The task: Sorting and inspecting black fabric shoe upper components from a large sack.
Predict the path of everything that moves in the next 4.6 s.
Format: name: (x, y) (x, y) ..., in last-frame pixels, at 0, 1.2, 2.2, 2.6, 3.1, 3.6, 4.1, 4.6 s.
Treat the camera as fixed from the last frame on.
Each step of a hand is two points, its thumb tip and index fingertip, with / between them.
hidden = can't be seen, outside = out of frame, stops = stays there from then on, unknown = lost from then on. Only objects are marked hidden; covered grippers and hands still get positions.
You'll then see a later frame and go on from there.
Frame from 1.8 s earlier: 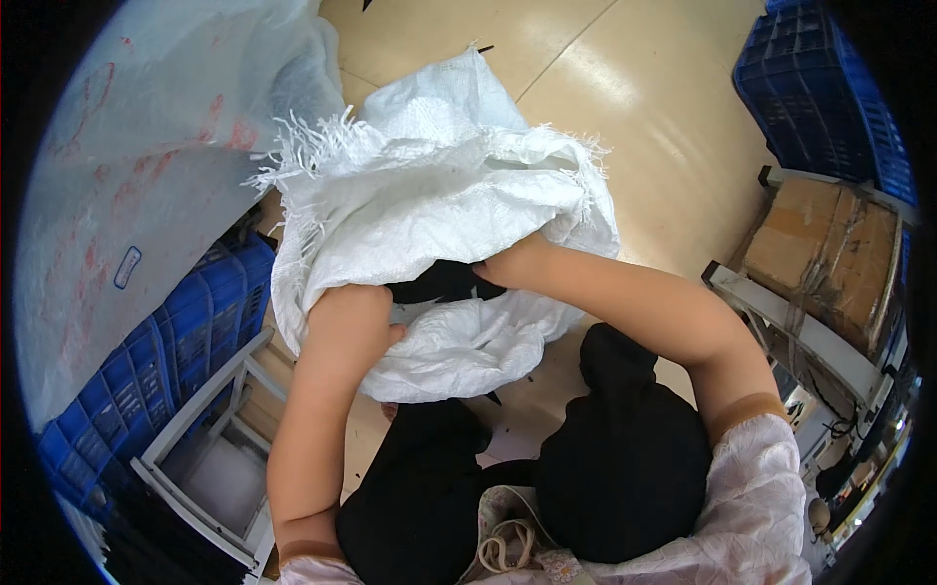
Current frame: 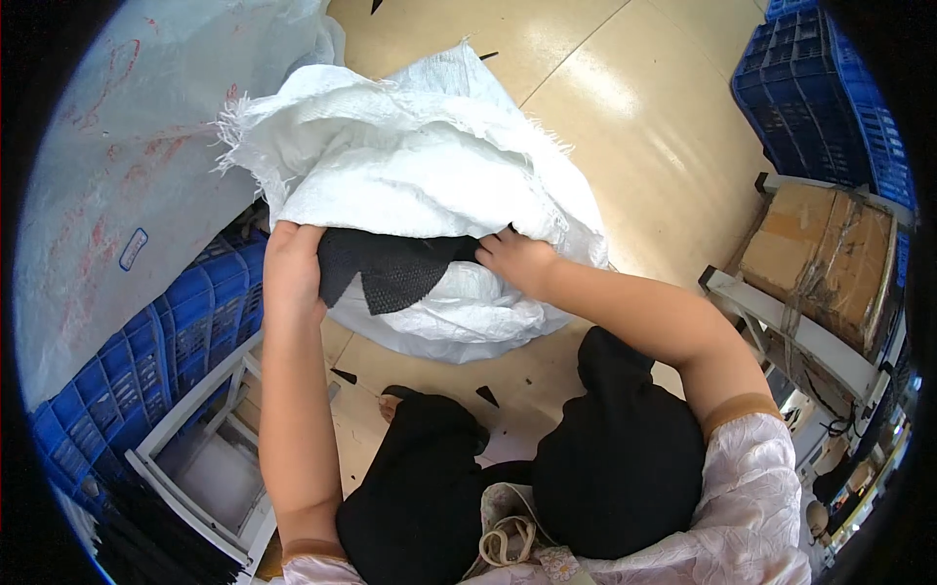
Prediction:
white woven sack: (432, 197) (410, 221) (410, 221) (410, 221) (410, 221) (410, 221) (458, 199) (406, 245)
black fabric shoe upper: (384, 268) (413, 284) (434, 339) (136, 484) outside hidden hidden hidden
black fabric shoe upper: (466, 249) (526, 241) (471, 196) hidden hidden hidden hidden hidden
bunch of black fabric shoe uppers: hidden hidden hidden (470, 219) (470, 219) (470, 219) (470, 219) (416, 176)
left hand: (322, 204)/(328, 184) (385, 248)/(400, 236) (418, 319)/(425, 266) (171, 583)/(139, 552) outside unknown
right hand: (512, 269)/(491, 255) (571, 223)/(554, 214) (423, 301)/(409, 291) (486, 265)/(451, 235) (481, 300)/(445, 287) (533, 276)/(513, 258) (465, 145)/(456, 123) (462, 156)/(446, 142)

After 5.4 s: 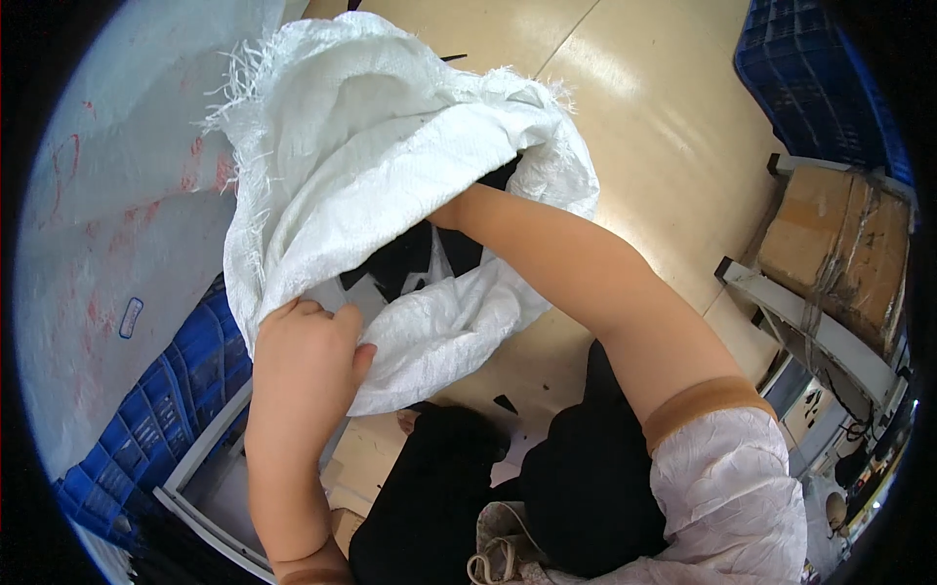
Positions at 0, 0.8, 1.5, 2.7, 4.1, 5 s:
white woven sack: (403, 205) (412, 185) (412, 204) stops
bunch of black fabric shoe uppers: (417, 249) (412, 259) (500, 17) (492, 224) (492, 253) (317, 258)
narrow black fabric strip: hidden hidden hidden (627, 285) (640, 206) hidden
left hand: (364, 358)/(346, 342) (296, 242)/(299, 193) (284, 184)/(352, 156) (424, 242)/(399, 217) (444, 297)/(453, 268) (285, 313)/(285, 270)
right hand: (408, 202)/(381, 178) (465, 229)/(410, 209) (588, 86)/(570, 64) (567, 197)/(582, 187) (716, 201)/(712, 187) (589, 206)/(587, 192)

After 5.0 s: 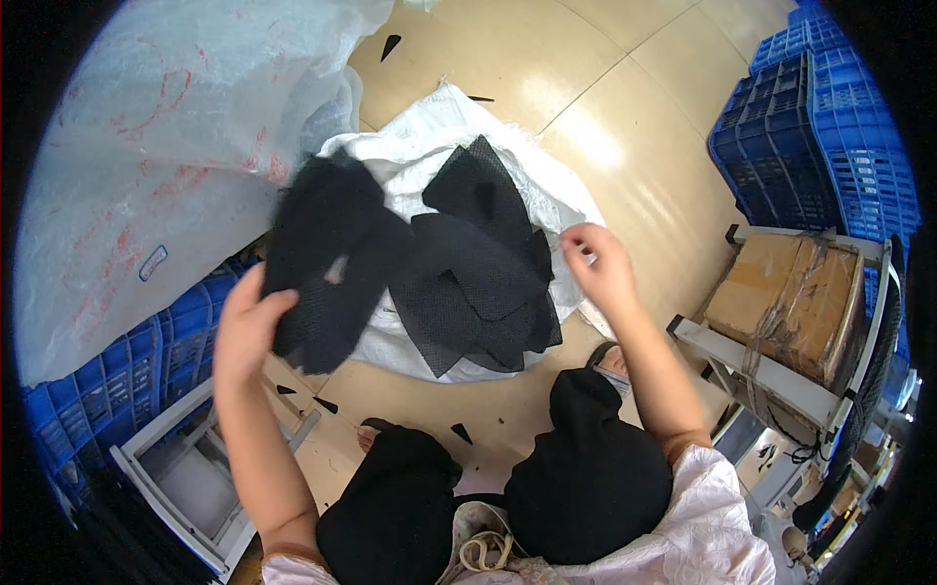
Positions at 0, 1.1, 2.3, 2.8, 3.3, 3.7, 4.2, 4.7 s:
bunch of black fabric shoe uppers: (329, 263) (328, 339) (313, 311) (325, 311) (368, 305) (372, 301) (336, 312) (338, 322)
black fabric shoe upper: (476, 290) (476, 290) (476, 290) (472, 305) (352, 183) (370, 295) hidden hidden
left hand: (295, 303)/(300, 267) (299, 362)/(306, 332) (286, 352)/(281, 312) (294, 347)/(290, 307) (350, 330)/(360, 303) (339, 324)/(360, 307) (302, 343)/(303, 306) (298, 347)/(306, 313)
right hand: (557, 258)/(557, 246) (486, 262)/(478, 255) (535, 250)/(530, 243) (472, 284)/(475, 262) (478, 267)/(435, 242) (439, 357)/(412, 351) (502, 279)/(472, 264) (544, 286)/(542, 279)

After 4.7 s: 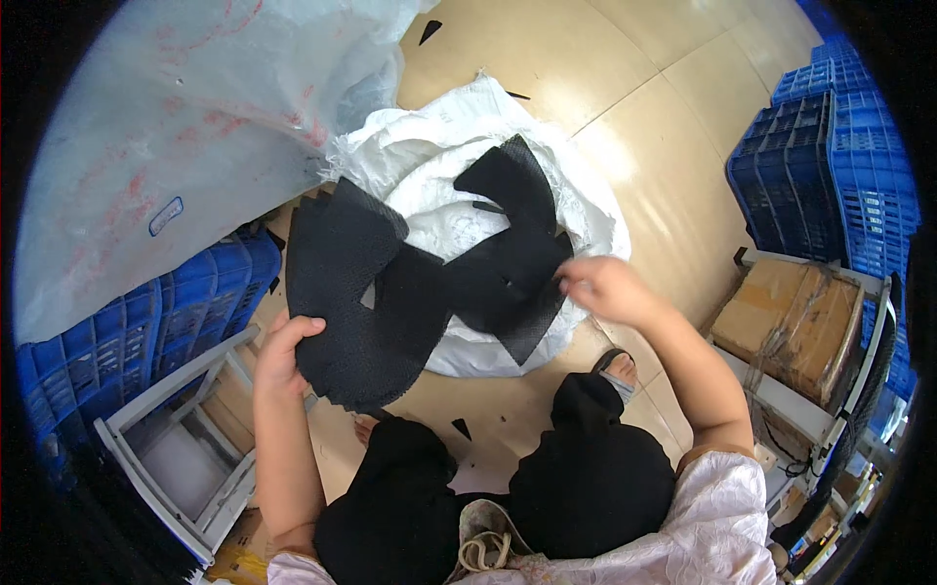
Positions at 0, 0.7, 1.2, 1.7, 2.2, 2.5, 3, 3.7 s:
bunch of black fabric shoe uppers: (359, 300) (401, 279) (389, 292) (385, 284) (380, 288) (390, 277) (401, 260) (396, 278)
black fabric shoe upper: (509, 183) (509, 183) (509, 183) (506, 181) (506, 206) (491, 178) (407, 252) (399, 271)
left hand: (314, 322)/(324, 287) (363, 313)/(374, 287) (369, 324)/(373, 297) (364, 316)/(369, 291) (366, 315)/(369, 291) (390, 309)/(388, 286) (408, 342)/(409, 290) (410, 325)/(410, 294)
right hand: (573, 285)/(571, 278) (451, 367)/(418, 344) (523, 244)/(526, 222) (533, 223)/(546, 213) (539, 224)/(543, 222) (516, 252)/(529, 242) (416, 357)/(419, 326) (446, 350)/(418, 300)

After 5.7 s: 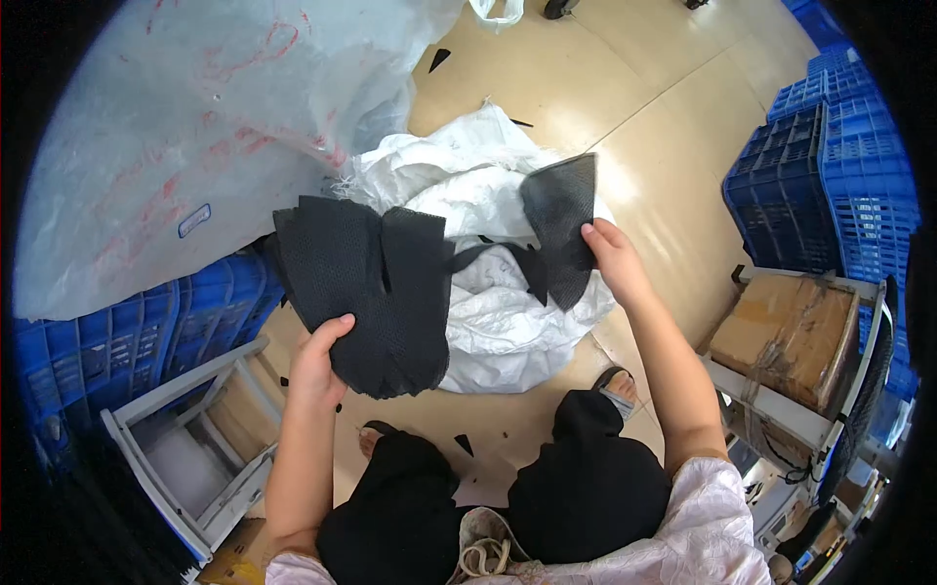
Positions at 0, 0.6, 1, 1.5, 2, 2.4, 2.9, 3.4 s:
bunch of black fabric shoe uppers: (369, 295) (415, 280) (415, 280) (416, 273) (406, 282) (396, 306) (409, 294) (434, 306)
black fabric shoe upper: (564, 227) (422, 273) hidden hidden hidden hidden hidden hidden
left hand: (346, 317)/(357, 297) (426, 334)/(426, 306) (433, 342)/(434, 313) (374, 371)/(413, 320) (366, 357)/(405, 311) (345, 355)/(380, 302) (356, 355)/(386, 305) (405, 373)/(394, 301)
right hand: (588, 228)/(575, 233) (435, 348)/(461, 344) (438, 344)/(449, 331) (424, 382)/(410, 352) (435, 377)/(418, 341) (487, 299)/(450, 289) (488, 298)/(474, 262) (500, 299)/(481, 260)

